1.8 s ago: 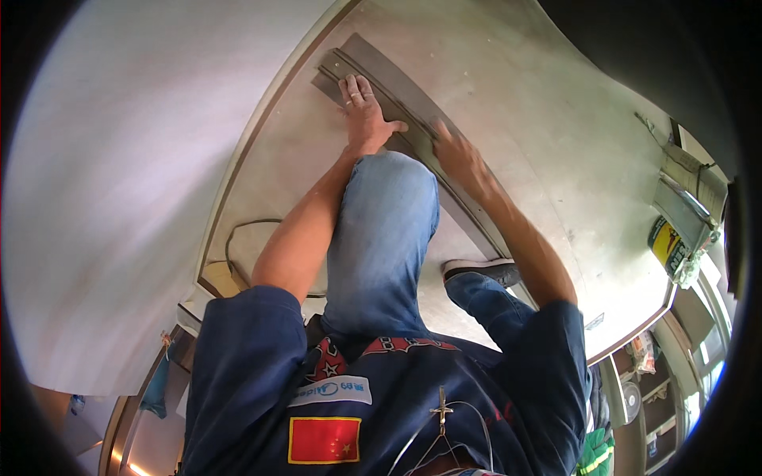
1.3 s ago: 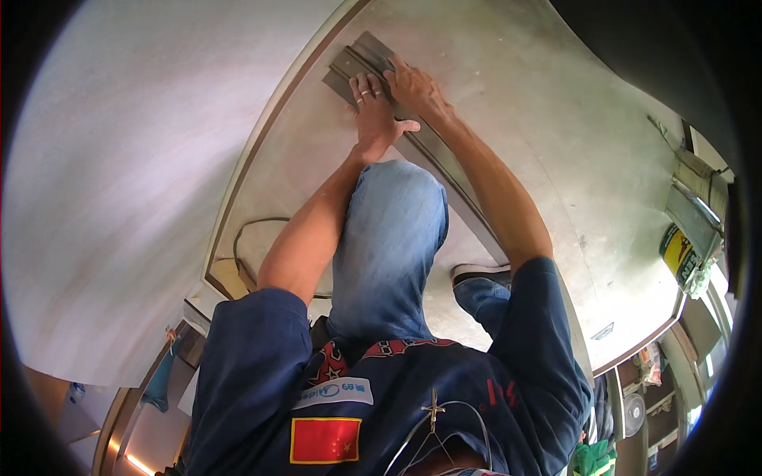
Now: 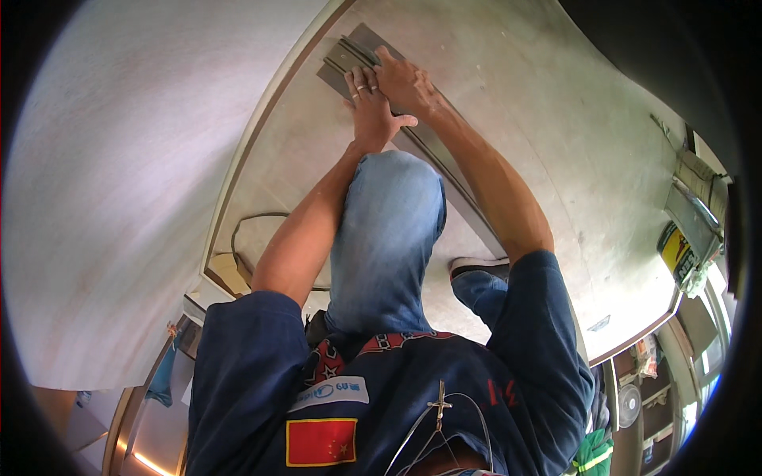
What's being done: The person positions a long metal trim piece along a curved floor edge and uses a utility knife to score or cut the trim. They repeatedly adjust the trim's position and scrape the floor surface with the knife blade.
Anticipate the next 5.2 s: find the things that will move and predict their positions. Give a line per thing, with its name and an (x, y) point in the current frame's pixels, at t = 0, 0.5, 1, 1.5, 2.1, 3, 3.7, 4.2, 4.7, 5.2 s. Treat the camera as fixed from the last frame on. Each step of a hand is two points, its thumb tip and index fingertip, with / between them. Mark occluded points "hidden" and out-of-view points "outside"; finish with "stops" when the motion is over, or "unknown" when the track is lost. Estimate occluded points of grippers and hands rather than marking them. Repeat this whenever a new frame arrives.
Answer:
utility knife: (370, 57) (475, 166) (379, 59) (372, 58) (417, 83) (384, 70) (381, 60) (371, 60) (458, 146) (393, 39)
right hand: (377, 69)/(384, 59) (476, 168)/(481, 154) (383, 66)/(390, 55) (382, 72)/(389, 62) (420, 94)/(426, 80) (396, 85)/(401, 79) (388, 70)/(394, 58) (379, 67)/(384, 58) (461, 148)/(467, 136) (398, 53)/(402, 39)

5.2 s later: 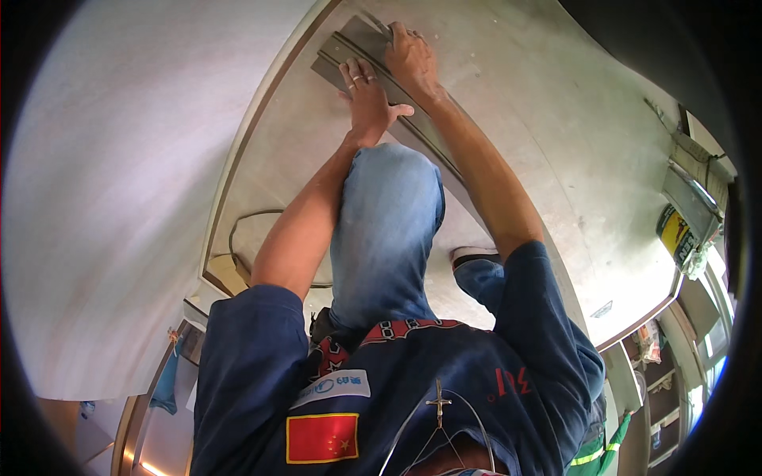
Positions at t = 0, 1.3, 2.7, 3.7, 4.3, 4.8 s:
utility knife: (386, 31) (373, 16) (413, 90) (364, 51) (402, 41) (396, 33)
long thin gray trim strip: (466, 200) (462, 193) (496, 155) (496, 155) (492, 150) (499, 157)
long metal straightedge: (426, 132) (425, 131) (443, 145) (432, 134) stops
right hand: (391, 44)/(395, 31) (371, 24)/(381, 20) (411, 94)/(420, 84) (375, 62)/(382, 54) (409, 49)/(409, 39) (391, 47)/(404, 47)

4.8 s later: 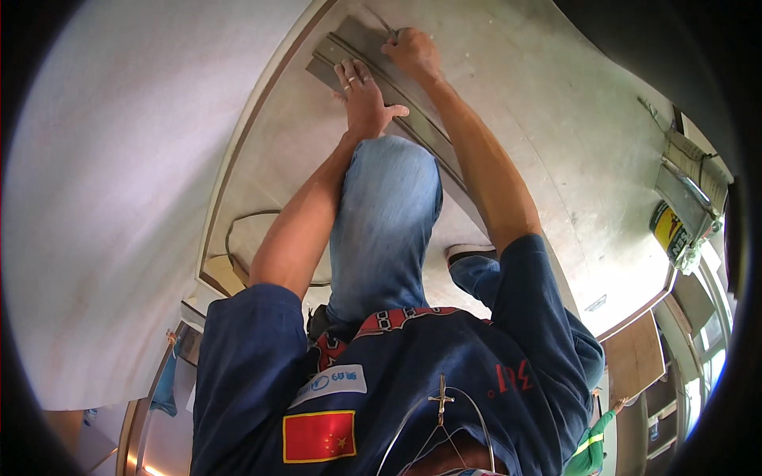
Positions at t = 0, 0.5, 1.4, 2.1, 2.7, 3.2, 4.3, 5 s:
utility knife: (391, 32) (389, 37) (411, 93) (441, 124) (446, 134) (411, 94) (440, 86) (440, 81)
long thin gray trim strip: (493, 158) (475, 156) (531, 181) (531, 181) (531, 181) (531, 181) (528, 205) (525, 204)
long metal straightedge: (426, 132) (423, 129) hidden (433, 140) (434, 141) stops
right hand: (385, 47)/(398, 46) (384, 46)/(394, 42) (418, 101)/(425, 98) (450, 131)/(455, 126) (458, 144)/(460, 139) (422, 105)/(426, 101) (443, 100)/(445, 87) (433, 90)/(441, 92)

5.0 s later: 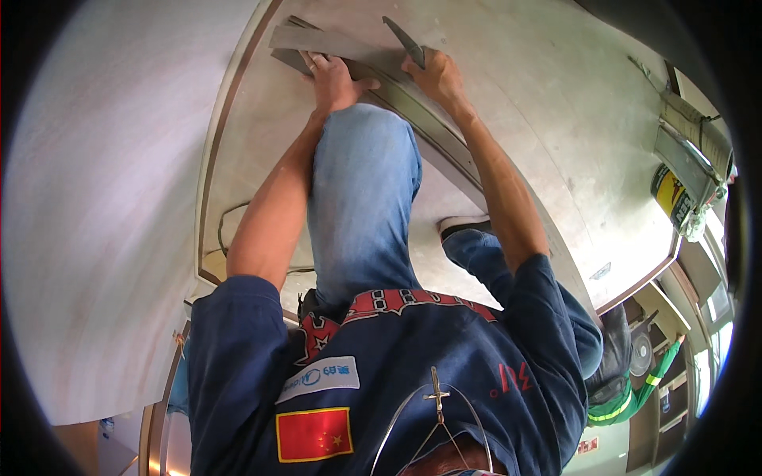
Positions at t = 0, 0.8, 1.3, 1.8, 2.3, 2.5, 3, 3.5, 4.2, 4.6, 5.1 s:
utility knife: (412, 49) (483, 158) (475, 149) (475, 147) (474, 143) (474, 101) (432, 86) (435, 94) (419, 86) (507, 171) (416, 86)
long thin gray trim strip: (506, 167) (561, 247) stops
long metal straightedge: (417, 115) (456, 146) (449, 143) (457, 145) (450, 148) (464, 137) (469, 154) (472, 159) stops
left hand: (377, 83)/(321, 42) (361, 69)/(308, 31) (343, 57)/(294, 28) (379, 107)/(362, 70) (442, 135)/(397, 95) (451, 133)/(404, 91) (459, 139)/(413, 94) (461, 139)/(417, 95) stops
right hand: (405, 59)/(414, 61) (471, 160)/(482, 158) (468, 156)/(477, 155) (468, 155)/(475, 153) (466, 149)/(473, 143) (468, 111)/(473, 99) (438, 97)/(441, 82) (443, 104)/(445, 92) (429, 96)/(432, 84) (511, 181)/(512, 167) (425, 93)/(427, 78)

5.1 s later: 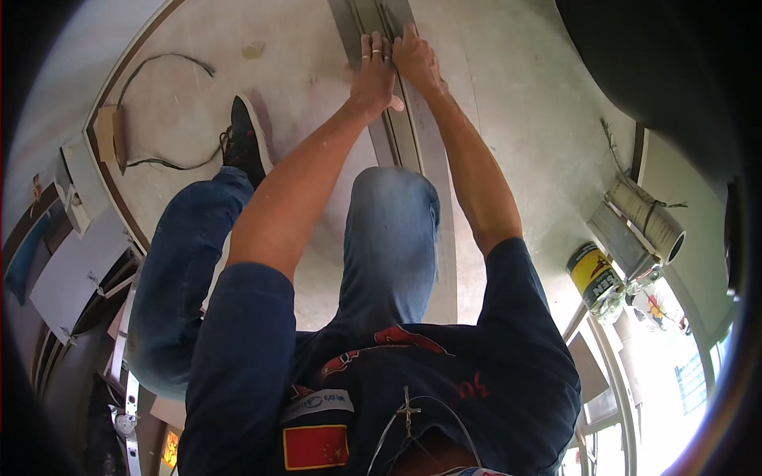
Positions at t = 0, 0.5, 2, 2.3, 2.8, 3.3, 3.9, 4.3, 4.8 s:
utility knife: (393, 32) (434, 149) (403, 34) (429, 160) (396, 25) (422, 136) (395, 28) (428, 163) (393, 27)
right hand: (397, 40)/(408, 34) (428, 161)/(437, 151) (402, 42)/(411, 34) (429, 169)/(438, 152) (399, 38)/(410, 34) (423, 147)/(432, 131) (395, 36)/(408, 29) (431, 181)/(437, 167) (396, 39)/(406, 33)

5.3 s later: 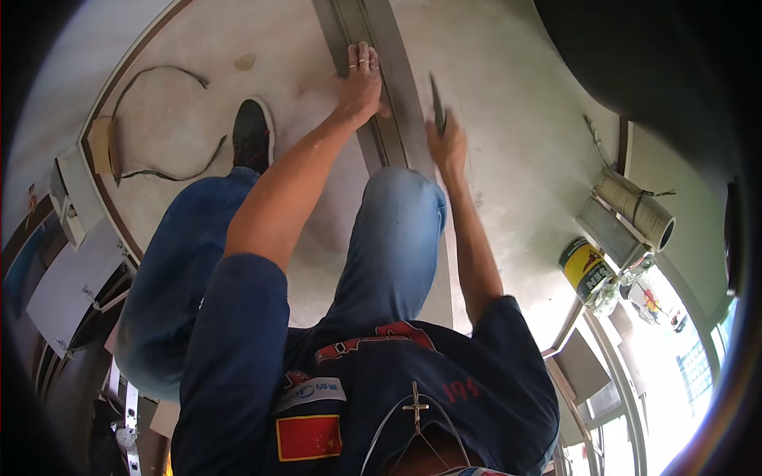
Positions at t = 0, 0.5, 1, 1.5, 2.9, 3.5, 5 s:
utility knife: (438, 111) (418, 44) (416, 33) (448, 84) (415, 195) (406, 134) (408, 120)
long thin gray trim strip: (423, 161) (417, 163) (422, 160) (464, 346) stops
long metal straightedge: (388, 133) (389, 136) (387, 136) (389, 133) (397, 190) (399, 191) (400, 198)
left hand: (386, 112)/(370, 50) (388, 112)/(373, 50) (388, 113)/(372, 51) (387, 110)/(373, 48) (396, 172)/(386, 119) stops
right hand: (429, 122)/(436, 113) (404, 54)/(411, 51) (401, 45)/(405, 50) (432, 92)/(434, 93) (409, 203)/(417, 199) (407, 147)/(413, 141) (411, 136)/(417, 130)

